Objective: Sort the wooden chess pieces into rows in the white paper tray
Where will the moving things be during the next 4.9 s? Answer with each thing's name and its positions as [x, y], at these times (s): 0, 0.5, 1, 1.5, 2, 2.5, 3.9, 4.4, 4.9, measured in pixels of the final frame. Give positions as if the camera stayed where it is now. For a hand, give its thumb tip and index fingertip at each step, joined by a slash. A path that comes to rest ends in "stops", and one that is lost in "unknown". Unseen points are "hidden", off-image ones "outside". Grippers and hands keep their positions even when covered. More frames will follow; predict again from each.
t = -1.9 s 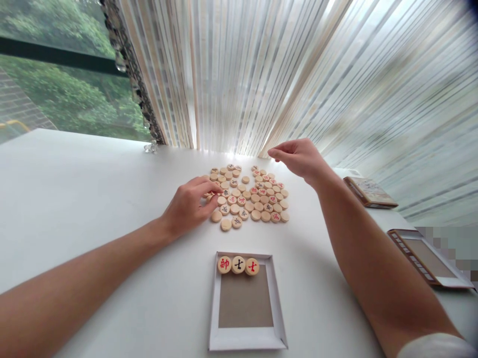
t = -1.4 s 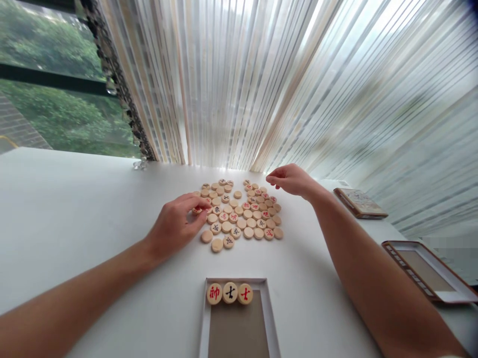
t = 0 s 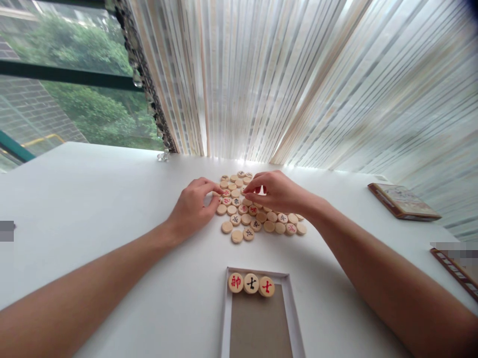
wooden chess piece with black elephant character: [236, 202] [236, 202] [236, 204] [268, 186] [248, 222] [238, 213] [255, 231] stops
left hand: [218, 195]/[224, 195] [219, 197]/[225, 198] [219, 197]/[225, 198] [226, 203]/[232, 202] [247, 222]/[246, 221] [237, 212]/[234, 214] [259, 234]/[257, 232] [260, 232]/[259, 229] [256, 232]/[261, 227]
right hand: [247, 196]/[244, 198] [237, 201]/[240, 203] [236, 202]/[239, 200] [264, 188]/[267, 183] [248, 228]/[248, 219] [248, 254]/[251, 231] [253, 233]/[259, 242] [255, 230]/[254, 239] [252, 235]/[251, 238]

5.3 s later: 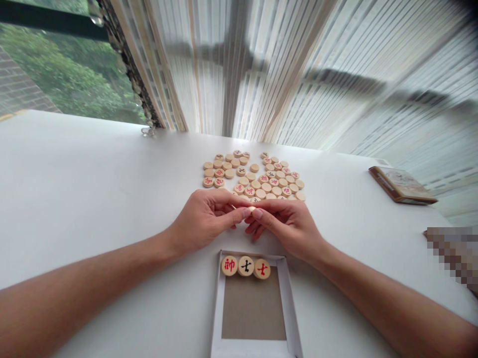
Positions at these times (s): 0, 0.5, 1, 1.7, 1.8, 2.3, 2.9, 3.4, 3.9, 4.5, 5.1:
right hand: [251, 212]/[244, 218] [253, 210]/[250, 208] [247, 219]/[251, 219] [251, 210]/[245, 215] [254, 208]/[247, 214] [248, 227]/[248, 215] [253, 216]/[252, 220] [247, 232]/[255, 220] [251, 212]/[252, 223] [245, 233]/[251, 222] [247, 225]/[245, 218]

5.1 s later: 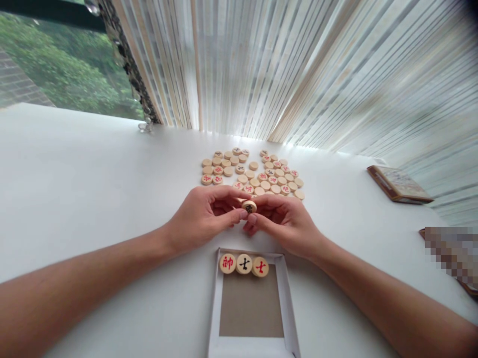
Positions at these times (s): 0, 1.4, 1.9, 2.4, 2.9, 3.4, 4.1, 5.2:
wooden chess piece with black elephant character: [249, 208] [253, 216] [251, 212] [252, 217] [253, 218] [252, 217] [252, 214] [251, 211]
left hand: [251, 216]/[255, 201] [255, 227]/[262, 213] [253, 224]/[258, 208] [255, 228]/[261, 215] [250, 228]/[261, 216] [252, 228]/[263, 220] [254, 222]/[261, 209] [250, 215]/[252, 207]
right hand: [246, 222]/[244, 215] [242, 225]/[251, 226] [252, 212]/[259, 228] [244, 220]/[260, 231] [248, 219]/[259, 233] [244, 222]/[261, 235] [254, 217]/[260, 230] [251, 212]/[250, 216]

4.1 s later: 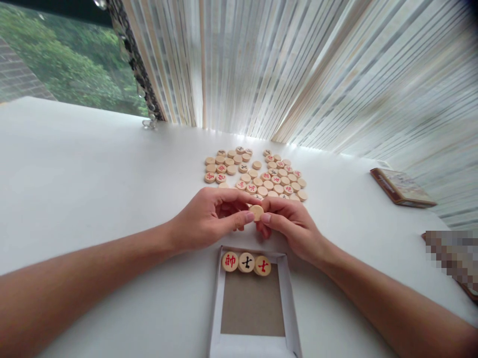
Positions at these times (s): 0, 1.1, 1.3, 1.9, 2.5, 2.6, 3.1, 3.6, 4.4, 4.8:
wooden chess piece with black elephant character: [256, 213] [255, 210] [255, 210] [254, 212] [300, 220] [299, 244] [285, 289] [280, 275] [279, 270] [279, 269]
left hand: [258, 220]/[265, 207] [254, 214]/[256, 205] [251, 211]/[254, 200] [256, 214]/[254, 201] [254, 205]/[254, 206] [254, 204]/[254, 207] [251, 204]/[255, 205] [251, 210]/[256, 207] stops
right hand: [257, 215]/[263, 229] [255, 211]/[254, 214] [251, 218]/[253, 209] [251, 220]/[250, 213] [297, 234]/[298, 218] [295, 249]/[296, 236] [292, 294]/[284, 289] [289, 284]/[277, 277] [288, 277]/[280, 276] [287, 275]/[280, 274]

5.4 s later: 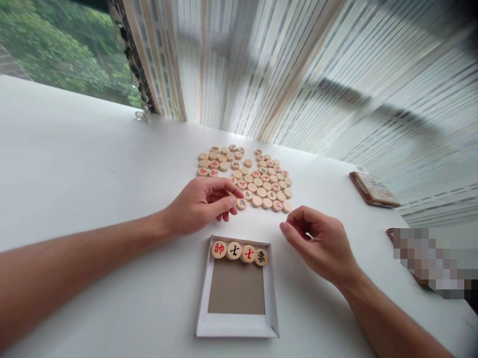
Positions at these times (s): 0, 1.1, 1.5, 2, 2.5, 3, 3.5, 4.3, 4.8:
left hand: [239, 201]/[243, 200] [222, 189]/[226, 188] [228, 206]/[232, 204] [227, 210]/[230, 210] [215, 203]/[231, 208] [220, 202]/[232, 205] [215, 182]/[225, 184] [215, 181]/[224, 184] [210, 179]/[222, 182]
right hand: [282, 224]/[289, 232] [284, 168]/[288, 169] [261, 202]/[260, 201] [257, 204]/[255, 209] [257, 202]/[253, 208] [264, 188]/[264, 191] [262, 193]/[258, 196] [261, 187]/[258, 189] [260, 184]/[251, 186]

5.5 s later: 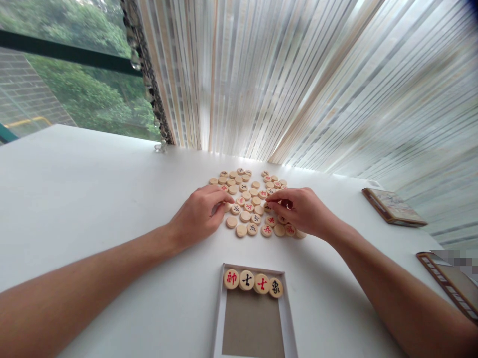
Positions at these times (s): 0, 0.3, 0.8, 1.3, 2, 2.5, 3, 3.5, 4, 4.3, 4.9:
wooden chess piece with red character: hidden hidden [219, 217] [218, 211] hidden hidden hidden [211, 234] hidden hidden hidden
wooden chess piece with black character: hidden hidden [227, 206] [227, 206] [228, 207] [226, 213] [224, 219] [221, 226] hidden hidden hidden
left hand: [223, 204]/[233, 206] [222, 203]/[232, 205] [214, 210]/[219, 208] [223, 208]/[219, 215] [228, 214]/[231, 210] [225, 215]/[229, 219] [229, 215]/[233, 216] [229, 209]/[231, 213] [236, 226]/[237, 227] [233, 215]/[234, 219] [231, 213]/[231, 218]
right hand: [270, 204]/[266, 207] [275, 199]/[273, 203] [275, 203]/[274, 209] [275, 203]/[274, 209] [274, 205]/[273, 210] [257, 225]/[257, 227] [243, 236]/[244, 238] [247, 225]/[253, 235] [260, 213]/[266, 223] [282, 226]/[289, 223] [278, 230]/[299, 240]

